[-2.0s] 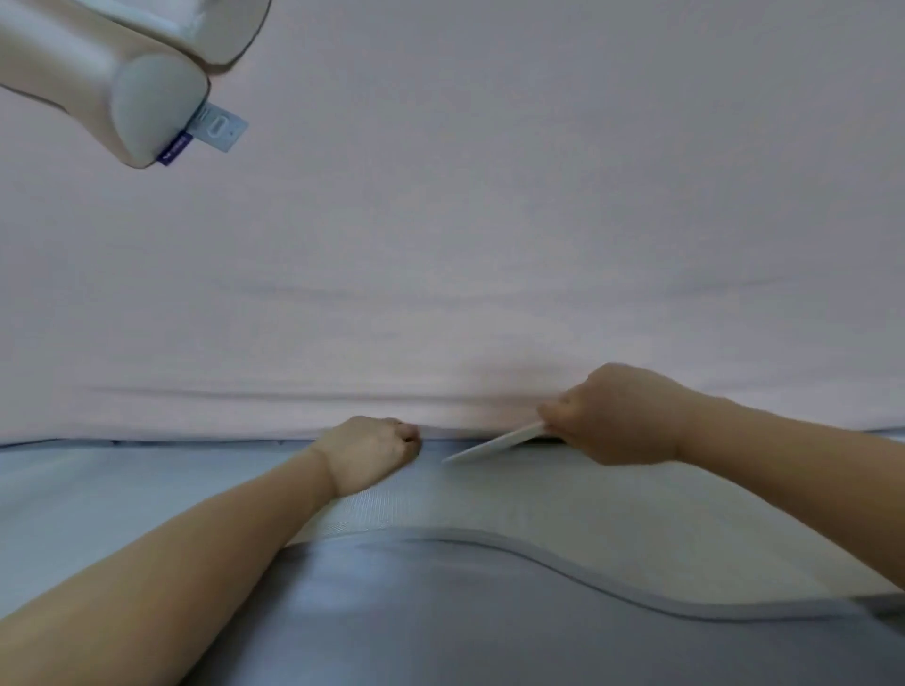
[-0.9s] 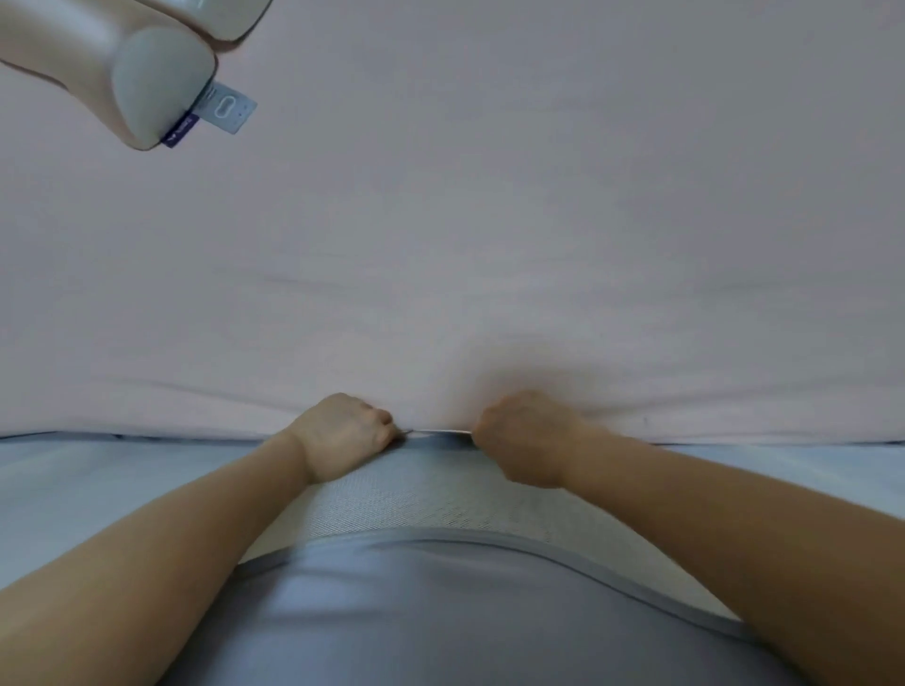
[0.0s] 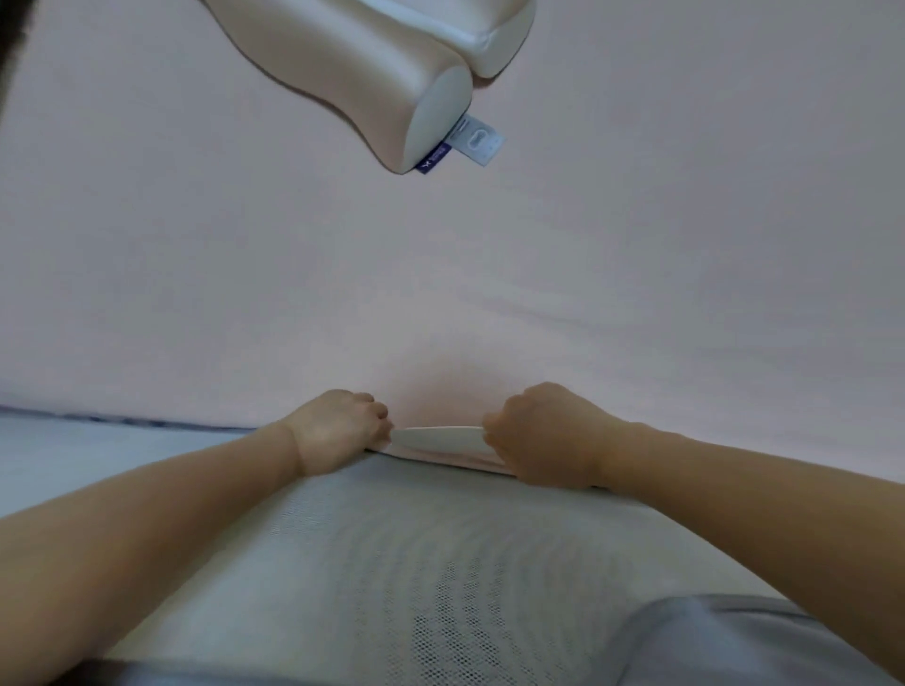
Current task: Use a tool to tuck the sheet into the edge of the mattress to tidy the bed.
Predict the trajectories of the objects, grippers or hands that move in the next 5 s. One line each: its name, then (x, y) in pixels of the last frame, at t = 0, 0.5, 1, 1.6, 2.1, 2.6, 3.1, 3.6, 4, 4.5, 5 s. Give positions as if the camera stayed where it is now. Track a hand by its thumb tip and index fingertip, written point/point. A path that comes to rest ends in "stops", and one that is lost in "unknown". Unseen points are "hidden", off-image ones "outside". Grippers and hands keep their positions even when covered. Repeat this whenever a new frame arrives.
white plastic sheet-tucking paddle: (445, 440) (419, 444) (508, 458) hidden hidden outside hidden hidden hidden hidden hidden
left hand: (375, 446)/(366, 446) (373, 419)/(377, 428) (486, 412)/(521, 368) (718, 444)/(776, 407) (832, 493)/(851, 484) outside unknown
right hand: (495, 430)/(501, 435) (481, 439)/(478, 458) (542, 462)/(539, 459) (868, 501)/(850, 504) outside outside unknown

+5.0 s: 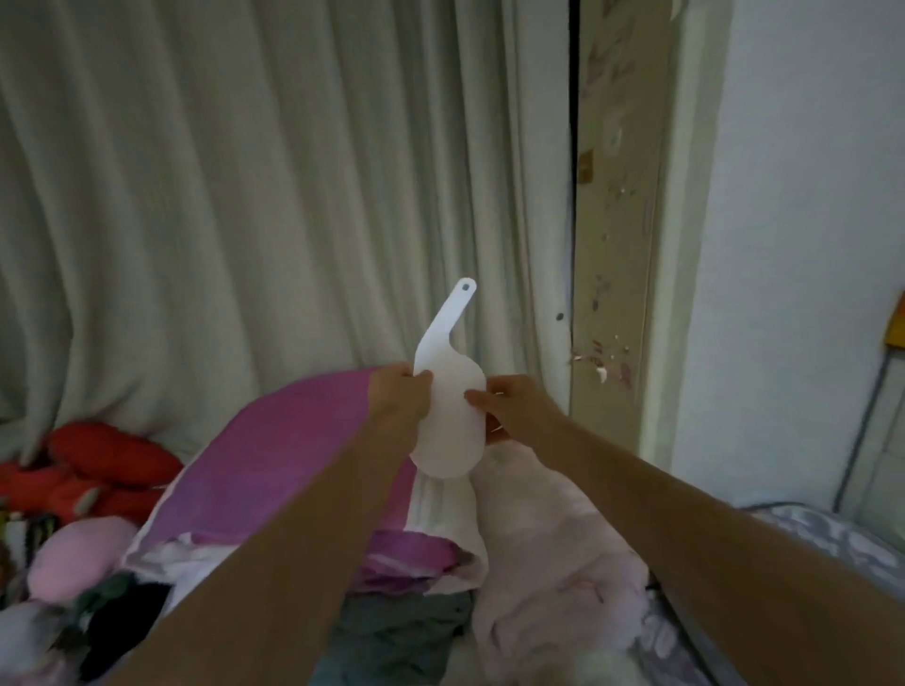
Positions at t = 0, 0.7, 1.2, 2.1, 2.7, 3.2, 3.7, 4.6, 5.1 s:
white plastic sheet-tucking paddle: (448, 393) (550, 271) (562, 240) (557, 237) hidden hidden hidden hidden hidden
left hand: (425, 375)/(431, 379) (562, 245)/(550, 261) (578, 220)/(567, 235) (405, 321)/(399, 320) outside outside outside unknown
right hand: (470, 396)/(468, 403) (561, 267)/(562, 274) (575, 234)/(577, 243) (434, 336)/(438, 344) outside outside outside outside unknown

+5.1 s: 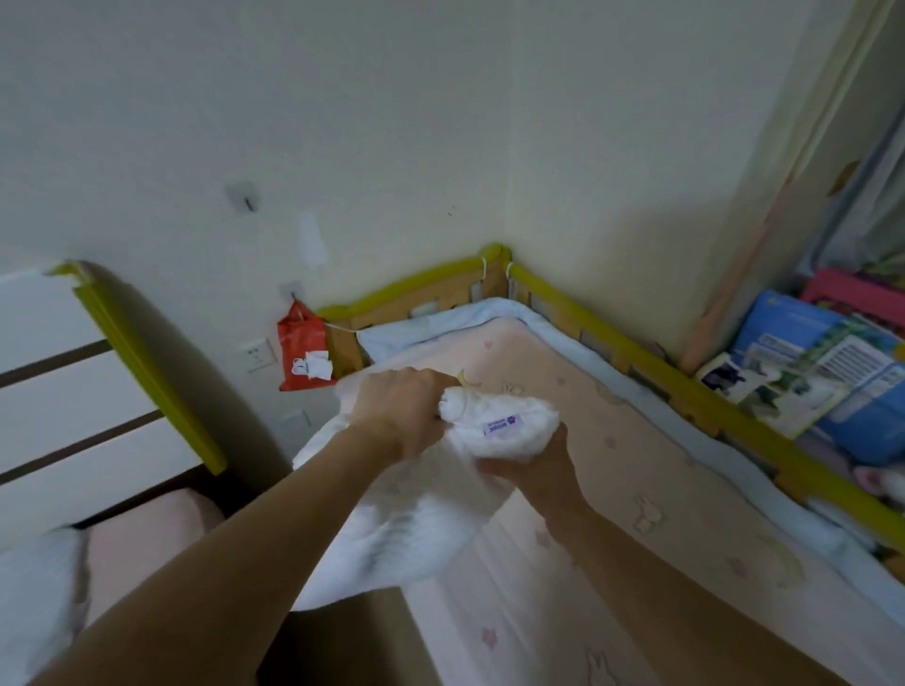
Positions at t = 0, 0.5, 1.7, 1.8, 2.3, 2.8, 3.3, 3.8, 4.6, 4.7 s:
small white quilted baby pillow: (421, 488) (413, 379) (437, 355) (453, 350) (467, 354) (467, 354) hidden hidden hidden hidden
left hand: (445, 408)/(460, 389) (410, 300)/(428, 298) (484, 286)/(476, 289) (500, 317)/(487, 319) (476, 366)/(494, 351) (535, 416)/(560, 405) (524, 587)/(551, 606) (678, 671)/(713, 660) outside outside
right hand: (468, 473)/(499, 438) (461, 322)/(458, 312) (504, 326)/(500, 326) (516, 329)/(509, 329) (489, 368)/(509, 355) (559, 441)/(586, 446) outside outside outside outside

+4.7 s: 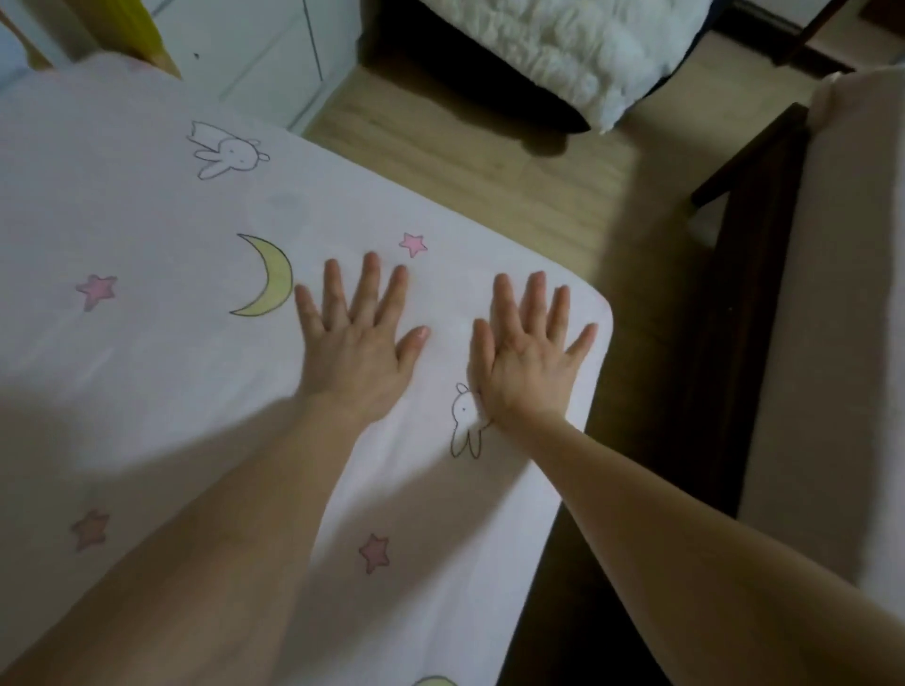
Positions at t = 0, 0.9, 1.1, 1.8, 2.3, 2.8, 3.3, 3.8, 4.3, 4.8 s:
left hand: (424, 324)/(398, 265) outside outside unknown
right hand: (488, 320)/(510, 276) outside outside unknown

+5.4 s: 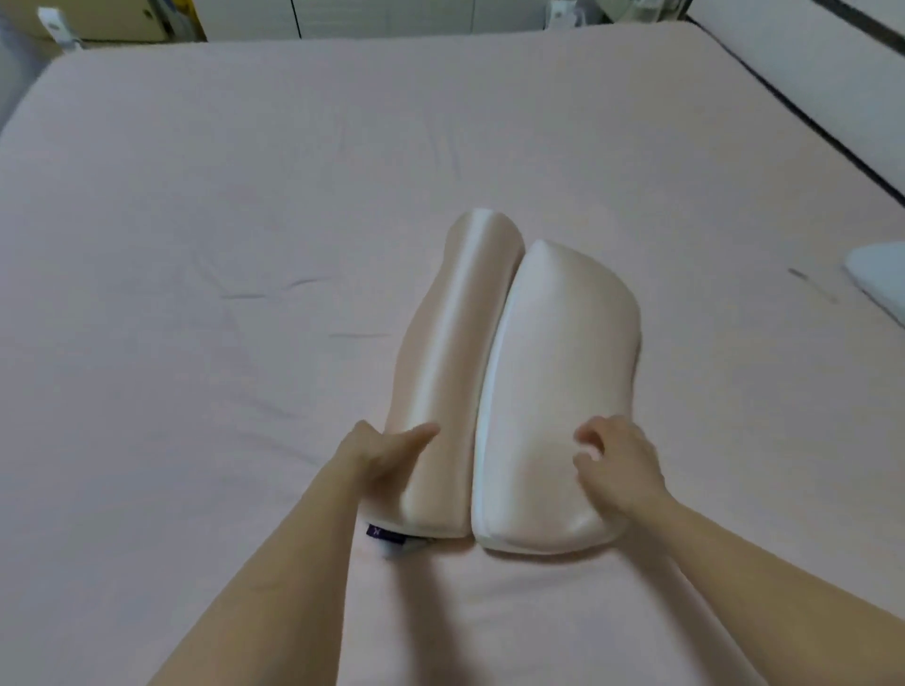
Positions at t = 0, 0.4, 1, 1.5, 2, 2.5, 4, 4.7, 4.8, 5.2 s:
pink satin contour pillow: (506, 389) (557, 424) outside outside (874, 172) (819, 182) (809, 151) stops
left hand: (441, 424)/(370, 428) (561, 515)/(492, 497) outside outside outside (832, 249)/(836, 195) unknown
right hand: (572, 461)/(576, 446) (660, 502)/(674, 492) outside outside outside outside outside (595, 356)/(607, 315) (595, 343)/(614, 305) (380, 349)/(406, 319)

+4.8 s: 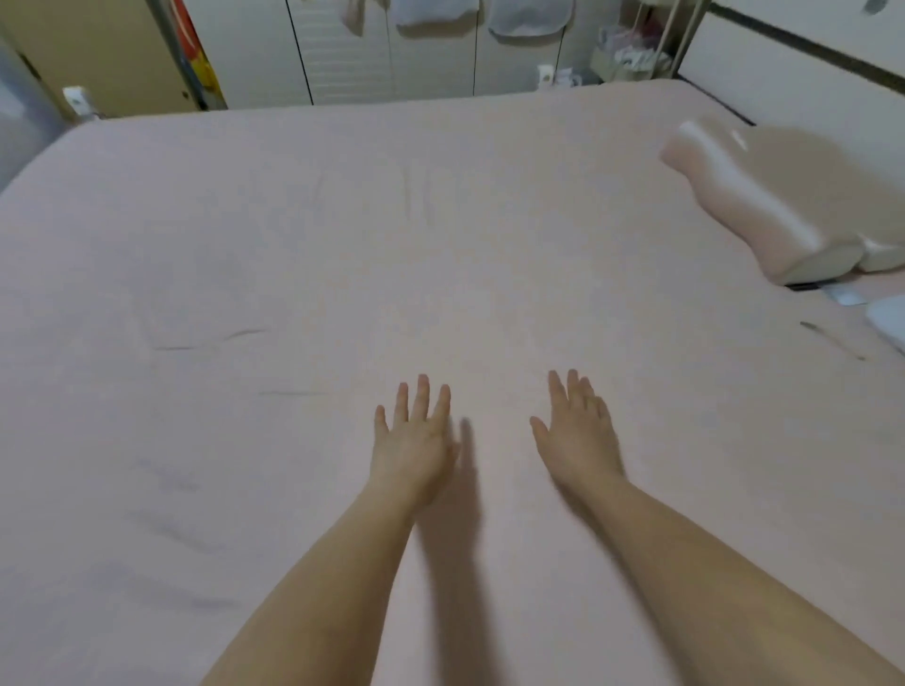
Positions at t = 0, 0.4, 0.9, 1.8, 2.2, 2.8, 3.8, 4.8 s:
left hand: (452, 427)/(440, 378) (226, 440)/(210, 401) (38, 440)/(34, 404) outside outside (285, 665)/(300, 569) outside outside
right hand: (537, 411)/(561, 368) (307, 411)/(341, 378) (239, 373)/(286, 357) outside outside (366, 638)/(375, 563) outside outside

